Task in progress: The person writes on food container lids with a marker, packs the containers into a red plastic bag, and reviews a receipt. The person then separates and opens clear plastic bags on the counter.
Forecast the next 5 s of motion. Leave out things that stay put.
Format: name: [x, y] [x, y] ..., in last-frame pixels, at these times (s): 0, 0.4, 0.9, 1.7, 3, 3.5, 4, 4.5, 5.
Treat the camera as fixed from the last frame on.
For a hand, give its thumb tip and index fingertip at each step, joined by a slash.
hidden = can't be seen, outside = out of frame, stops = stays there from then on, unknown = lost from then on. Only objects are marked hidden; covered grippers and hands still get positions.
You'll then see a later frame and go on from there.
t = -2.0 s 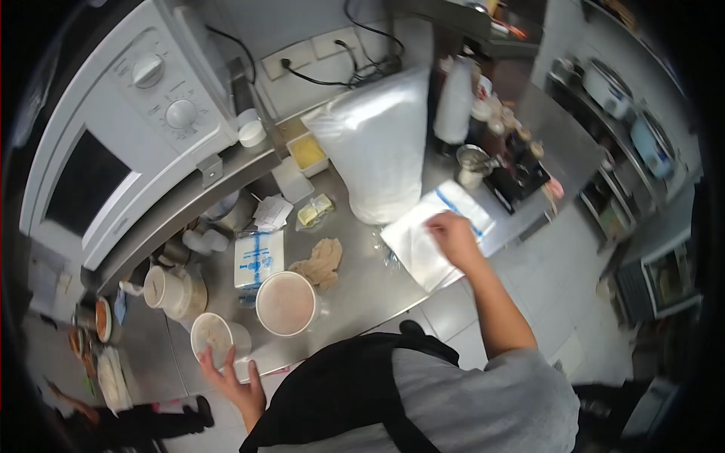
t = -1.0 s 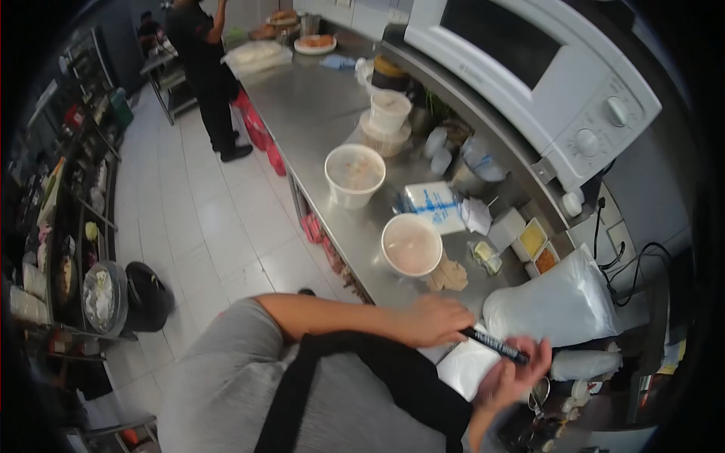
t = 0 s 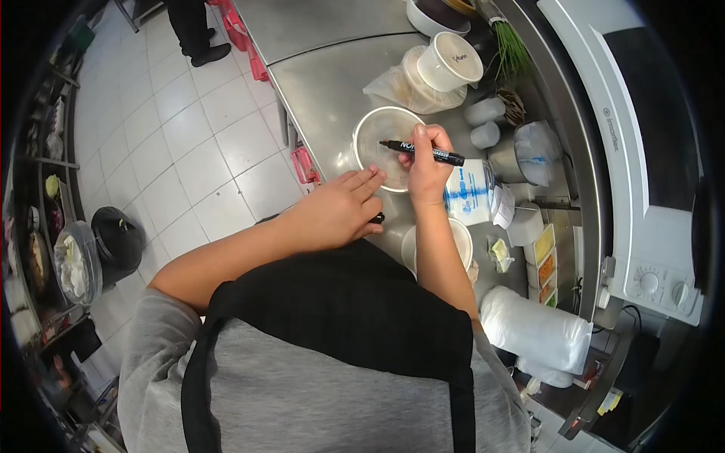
black marker: [423, 152] [411, 149] [418, 151] [425, 152] [437, 158] [440, 157] [443, 159] [447, 160] [506, 233]
black marker cap: [377, 219] [375, 217] [374, 216] [373, 216] [372, 215] [372, 215] [372, 215] [372, 215] [402, 261]
right hand: [416, 125]/[415, 143] [399, 126]/[402, 142] [412, 128]/[414, 146] [418, 130]/[421, 147] [437, 134]/[436, 150] [436, 133]/[436, 151] [442, 135]/[440, 151] [449, 136]/[447, 155] [521, 227]/[511, 223]

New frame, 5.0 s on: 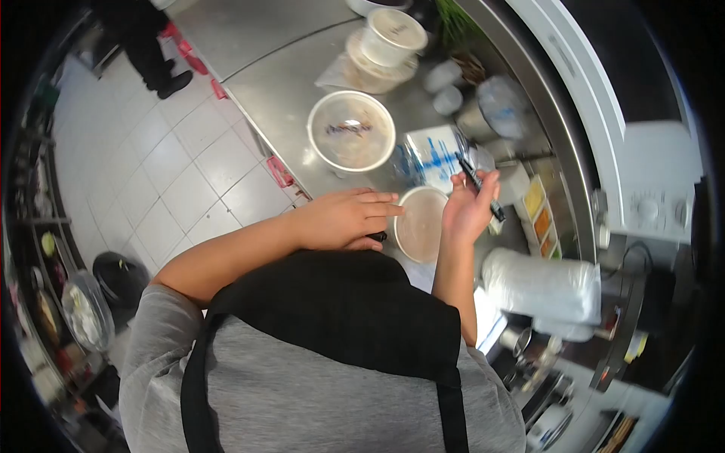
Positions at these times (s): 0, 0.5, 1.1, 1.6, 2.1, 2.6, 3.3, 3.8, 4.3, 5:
black marker: [480, 188] [453, 240] [435, 222] [428, 218] [433, 218] [437, 218] [443, 218] [443, 237] [428, 293] [471, 267]
black marker cap: [377, 237] [378, 208] [364, 237] [361, 236] [358, 236] [358, 236] [359, 236] [376, 223] [427, 238] [479, 254]
white lidded tub with pinkish food: [423, 224] [423, 224] [423, 224] [423, 224] [423, 224] [423, 224] [423, 224] [423, 224] [423, 224] [448, 213]
left hand: [377, 247]/[368, 229] [397, 228]/[406, 207] [386, 253]/[388, 240] unknown
right hand: [494, 178]/[483, 177] [484, 230]/[467, 236] [447, 210]/[445, 222] [443, 210]/[442, 219] [446, 211]/[447, 220] [451, 211]/[452, 222] [458, 212]/[460, 222] [476, 232]/[468, 242] [464, 313]/[480, 308] [475, 277]/[487, 272]

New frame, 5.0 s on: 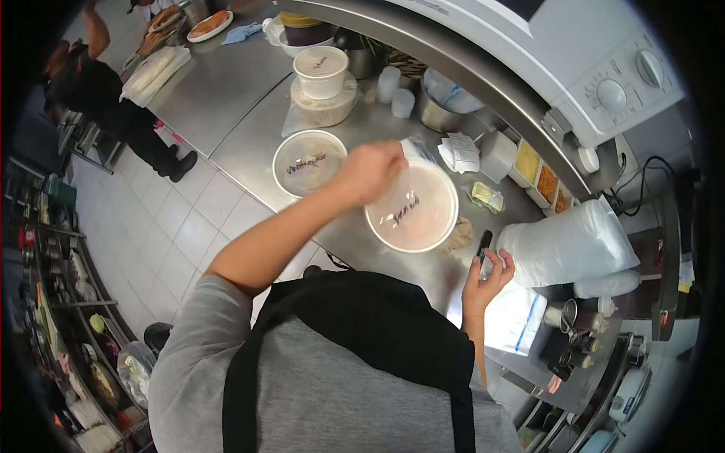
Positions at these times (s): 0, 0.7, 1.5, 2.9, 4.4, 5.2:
white lidded tub with pinkish food: [411, 205] [304, 147] [351, 115] stops
left hand: [403, 164]/[396, 161] [275, 112]/[271, 115] [281, 137]/[300, 135] [334, 218]/[337, 195] stops
right hand: [476, 261]/[487, 252] [405, 189]/[405, 171] [372, 166]/[359, 166] [395, 280]/[401, 278] [397, 285]/[401, 282] [400, 286]/[404, 283]

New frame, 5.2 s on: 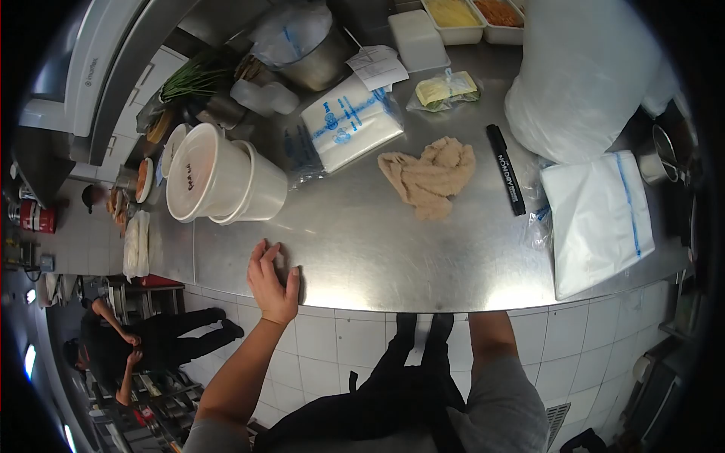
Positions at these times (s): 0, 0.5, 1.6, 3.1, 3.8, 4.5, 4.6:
red bag: hidden hidden hidden [287, 436] [249, 451] [297, 448] outside
left hand: [295, 269]/[277, 247] [296, 268]/[279, 247] [293, 266]/[279, 248] [247, 423]/[234, 413] [247, 451]/[246, 451] [278, 444]/[284, 429] outside/[302, 444]
right hand: [462, 264]/[464, 256] [439, 296]/[442, 289] [447, 260]/[453, 247] [418, 311]/[424, 277] [284, 448]/[248, 398] outside outside

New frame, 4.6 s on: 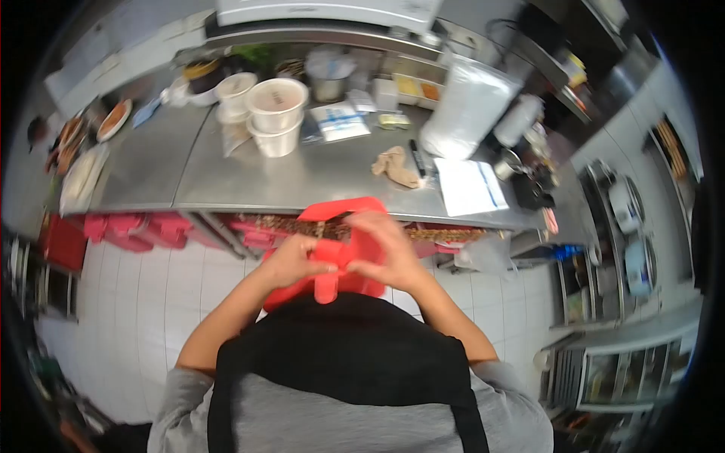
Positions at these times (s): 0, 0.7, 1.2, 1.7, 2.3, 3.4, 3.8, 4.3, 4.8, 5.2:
large white lidded food tub: [276, 139] [276, 139] [276, 139] [276, 139] [276, 139] [276, 139] [276, 139] [276, 139] [276, 139] [295, 128]
red bag: [338, 255] [342, 252] [330, 260] [303, 258] [272, 242] [309, 223] [372, 216] [398, 209] [264, 199] [185, 160]
left hand: [334, 269]/[338, 255] [322, 265]/[323, 263] [320, 243]/[330, 239] [305, 250]/[312, 249] [184, 196]/[195, 187] [237, 197]/[233, 187] [268, 205]/[265, 174] [380, 257]/[384, 256] [197, 210]/[206, 182] [137, 194]/[128, 153]
right hand: [354, 263]/[352, 224] [334, 259]/[335, 248] [346, 264]/[344, 228] [318, 255]/[316, 235] [371, 279]/[368, 265] [374, 264]/[363, 212] [444, 227]/[439, 188] [468, 186]/[480, 162] [343, 177]/[338, 176] [296, 120]/[300, 120]

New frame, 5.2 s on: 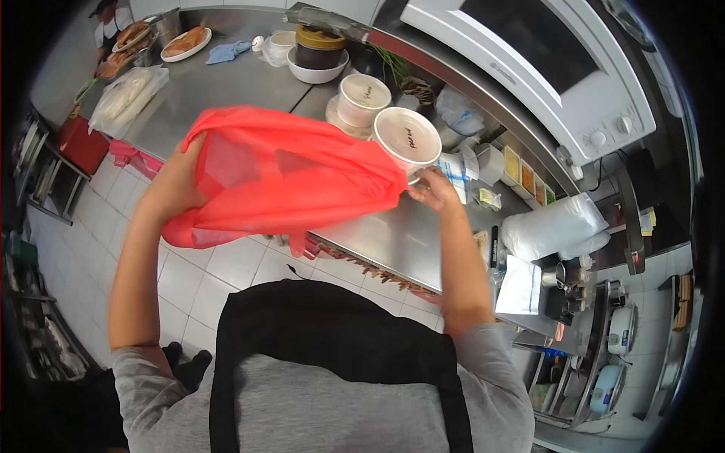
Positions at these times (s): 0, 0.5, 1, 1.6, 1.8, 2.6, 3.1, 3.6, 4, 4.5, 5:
large white lidded food tub: [410, 176] [402, 222] [307, 206] [340, 212] [341, 204] [339, 196] stops
white lidded tub with pinkish food: [406, 138] [433, 200] [370, 167] [372, 183] [379, 176] [374, 169] stops
red bag: [289, 178] [281, 166] [285, 182] [287, 200] [294, 204] [312, 188] [307, 191] [306, 193] [301, 202] stops
small white lidded cup: [362, 99] [362, 99] [362, 99] [362, 99] [362, 99] [360, 98] [280, 124] stops
left hand: [206, 195]/[206, 128] [226, 188]/[211, 139] [282, 210]/[266, 175] [256, 218]/[240, 173] [268, 226]/[258, 173] [281, 223]/[288, 195] [278, 228]/[284, 196] [273, 226]/[278, 194] [270, 242]/[277, 208] stops
right hand: [417, 170]/[416, 167] [430, 236]/[426, 226] [391, 189]/[364, 196] [378, 223]/[373, 209] [376, 222]/[372, 205] [381, 93]/[381, 99] [301, 106]/[300, 104] [360, 112]/[350, 110] stops

